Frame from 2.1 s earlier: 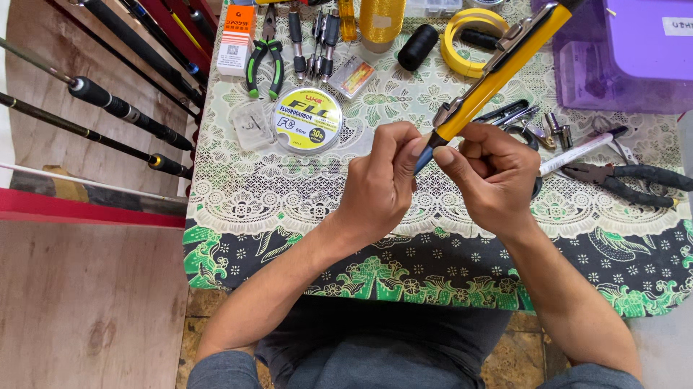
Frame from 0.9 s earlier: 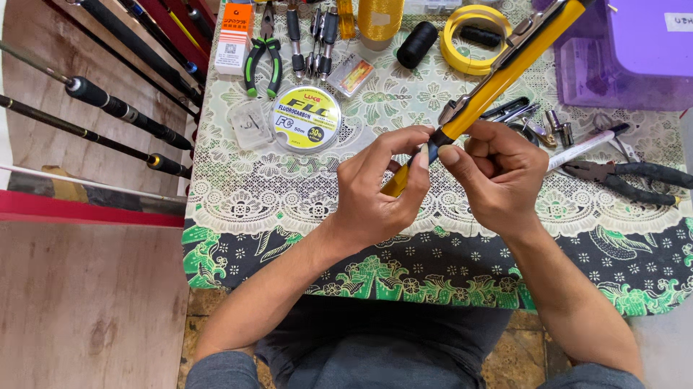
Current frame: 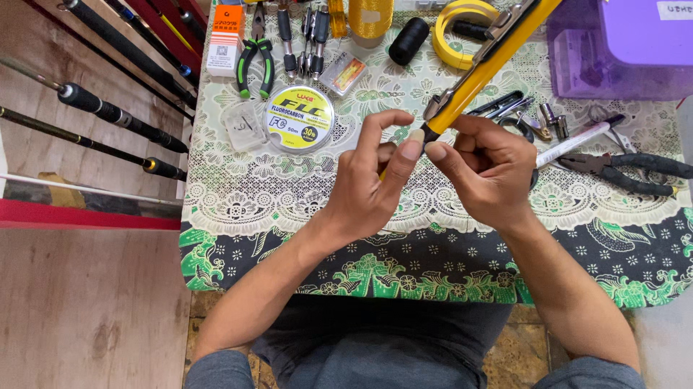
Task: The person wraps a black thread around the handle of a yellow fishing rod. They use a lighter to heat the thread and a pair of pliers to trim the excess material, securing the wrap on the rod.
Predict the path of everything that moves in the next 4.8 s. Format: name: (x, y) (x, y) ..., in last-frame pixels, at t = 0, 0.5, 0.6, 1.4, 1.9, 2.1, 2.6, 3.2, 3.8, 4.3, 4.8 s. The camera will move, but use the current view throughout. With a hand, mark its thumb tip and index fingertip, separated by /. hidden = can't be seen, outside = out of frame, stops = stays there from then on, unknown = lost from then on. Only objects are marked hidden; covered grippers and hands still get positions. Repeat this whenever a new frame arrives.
yellow fishing rod: (446, 113) (437, 106) (438, 105) (442, 114) (440, 135) (441, 143) (441, 145) (438, 144) (437, 144) (438, 145) (437, 135)
metal nail clipper: (538, 128) (538, 128) (538, 128) (538, 128) (534, 109) (512, 139) (475, 202) (466, 200) (469, 204) (473, 205) (538, 119)
black thread strand: (432, 138) (437, 146) hidden hidden hidden hidden (443, 189) (440, 186) (439, 186) (440, 186) (434, 174)
left hand: (413, 146)/(411, 122) (411, 161)/(397, 103) (405, 154)/(394, 103) (414, 167)/(413, 105) (429, 191)/(446, 174) (435, 195)/(446, 189) (435, 196)/(446, 192) (433, 193)/(443, 191) (433, 194)/(442, 192) (433, 194)/(445, 190) (427, 187)/(439, 181)
right hand: (437, 146)/(443, 130) (456, 153)/(465, 169) (449, 169)/(461, 182) (544, 116)/(557, 101) (533, 122)/(546, 122) (521, 154)/(526, 151) (473, 241)/(523, 222) (465, 235)/(509, 216) (467, 231)/(506, 214) (473, 223)/(512, 213) (533, 117)/(549, 121)

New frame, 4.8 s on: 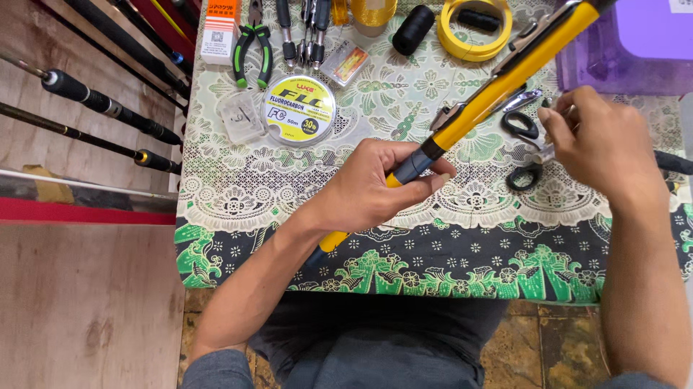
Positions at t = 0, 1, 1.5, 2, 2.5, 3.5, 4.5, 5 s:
yellow fishing rod: (452, 131) (451, 109) (451, 107) (461, 117) (472, 129) (473, 122) (509, 109) (498, 105)
black thread strand: (448, 172) (436, 149) (448, 143) (451, 151) (450, 153) (448, 144) (482, 131) (473, 133)
left hand: (440, 185)/(452, 178) (401, 146)/(422, 131) (410, 126)/(429, 136) (424, 130)/(442, 149) (429, 137)/(446, 153) (430, 140)/(432, 141) (474, 144)/(478, 129) (460, 136)/(460, 128)
right hand: (543, 112)/(559, 117) (445, 164)/(428, 155) (464, 151)/(455, 120) (456, 159)/(451, 134) (449, 156)/(449, 144) (447, 150)/(454, 151) (481, 138)/(489, 140) (476, 138)/(488, 144)

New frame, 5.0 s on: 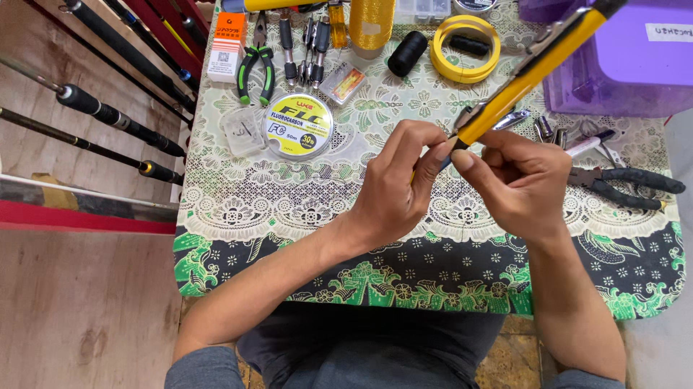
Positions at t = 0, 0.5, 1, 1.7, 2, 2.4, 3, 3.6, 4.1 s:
yellow fishing rod: (479, 123) (462, 124) (461, 125) (455, 122) (455, 123) (455, 124) (453, 123) (459, 132) (454, 127)
black thread strand: (456, 148) (453, 154) (451, 157) (446, 156) (444, 158) (447, 158) (443, 161) stops
left hand: (442, 150)/(442, 144) (419, 149)/(418, 140) (420, 148)/(417, 141) (420, 146)/(419, 143) (423, 147)/(422, 143) (422, 148)/(424, 145) (421, 146)/(420, 146) (426, 145)/(424, 149) (422, 140)/(422, 145)
right hand: (460, 154)/(472, 159) (465, 160)/(461, 159) (459, 163)/(464, 172) (453, 166)/(455, 163) (454, 169)/(452, 164) (461, 166)/(456, 163) (455, 168)/(451, 167) (453, 167)/(454, 169) (455, 173)/(454, 173)

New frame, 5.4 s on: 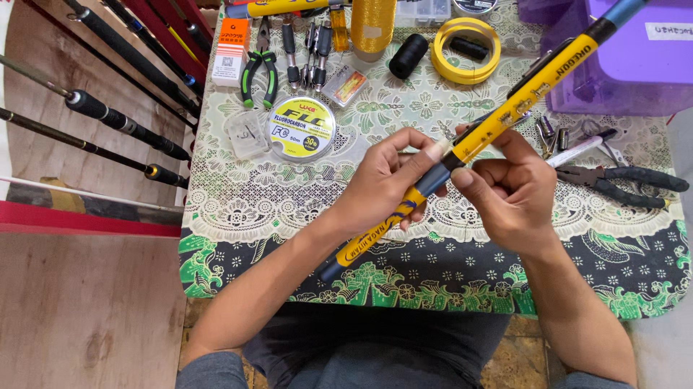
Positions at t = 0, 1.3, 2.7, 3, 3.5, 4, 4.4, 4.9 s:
yellow fishing rod: (471, 143) (459, 103) (456, 102) (455, 101) (459, 109) (453, 103) (451, 96) (446, 89)
black thread strand: (458, 168) (458, 141) (460, 142) (459, 143) (461, 146) (460, 140) (460, 137) (457, 133)
left hand: (439, 151)/(432, 159) (431, 153)/(427, 122) (435, 160)/(435, 127) (433, 155)/(432, 122) (427, 159)/(441, 127) (433, 158)/(431, 138) (432, 151)/(435, 134) (421, 143)/(427, 128)
right hand: (458, 169)/(462, 130) (475, 149)/(476, 156) (483, 152)/(486, 163) (486, 157)/(487, 167) (486, 153)/(487, 162) (489, 152)/(488, 161) stops

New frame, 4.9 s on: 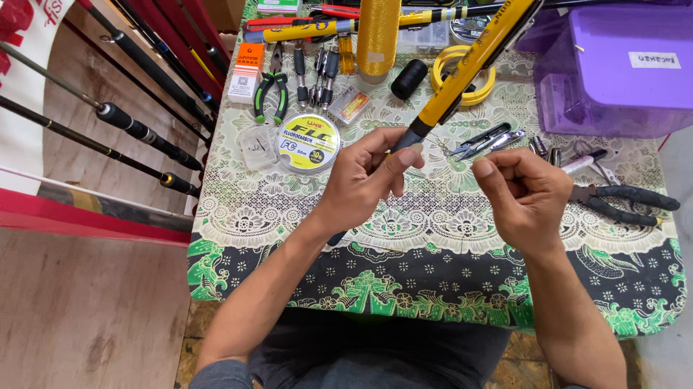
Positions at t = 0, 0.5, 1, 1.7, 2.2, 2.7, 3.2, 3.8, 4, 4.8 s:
yellow fishing rod: (435, 108) (426, 115) (414, 106) (420, 115) (418, 113) (422, 114) (421, 118) (424, 119) (422, 117) (429, 124)
black thread strand: (448, 148) (443, 152) (437, 152) (437, 155) (437, 153) (437, 154) (437, 156) stops
left hand: (413, 155)/(419, 142) (416, 168)/(401, 142) (393, 152)/(397, 136) (403, 166)/(401, 140) (389, 153)/(414, 146) (396, 161)/(408, 149) (411, 172)/(395, 148) (394, 159)/(414, 148) (408, 171)/(399, 143) (413, 175)/(406, 157)
right hand: (480, 163)/(480, 171) (473, 167)/(474, 173) (471, 167)/(474, 173) (469, 169)/(471, 176) stops

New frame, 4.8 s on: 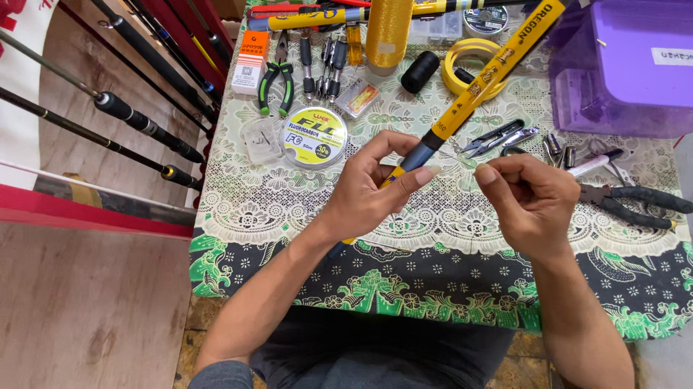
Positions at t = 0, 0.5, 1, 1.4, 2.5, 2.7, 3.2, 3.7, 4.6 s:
yellow fishing rod: (448, 122) (453, 121) (441, 113) (446, 119) (441, 117) (440, 114) (441, 117) (433, 110) (427, 107)
left hand: (429, 176)/(421, 156) (419, 164)/(438, 150) (416, 164)/(419, 139) (412, 163)/(433, 148) (415, 167)/(414, 144) (408, 162)/(415, 141) (412, 167)/(423, 142) (403, 158)/(422, 146) (399, 151)/(421, 142)
right hand: (482, 170)/(483, 177) (481, 169)/(483, 178) (481, 177)/(483, 185) (474, 179)/(476, 190) (486, 181)/(484, 189) stops

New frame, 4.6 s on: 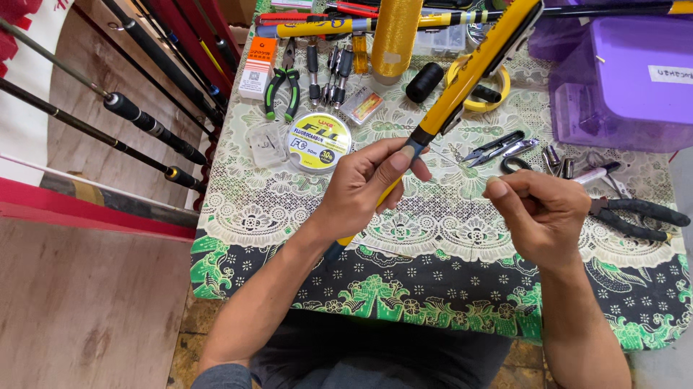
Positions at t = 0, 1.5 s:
yellow fishing rod: (435, 118) (446, 133)
black thread strand: (456, 165) (448, 183)
left hand: (407, 159)/(428, 150) (426, 186)/(417, 161)
right hand: (492, 185)/(489, 195) (468, 211)/(469, 224)

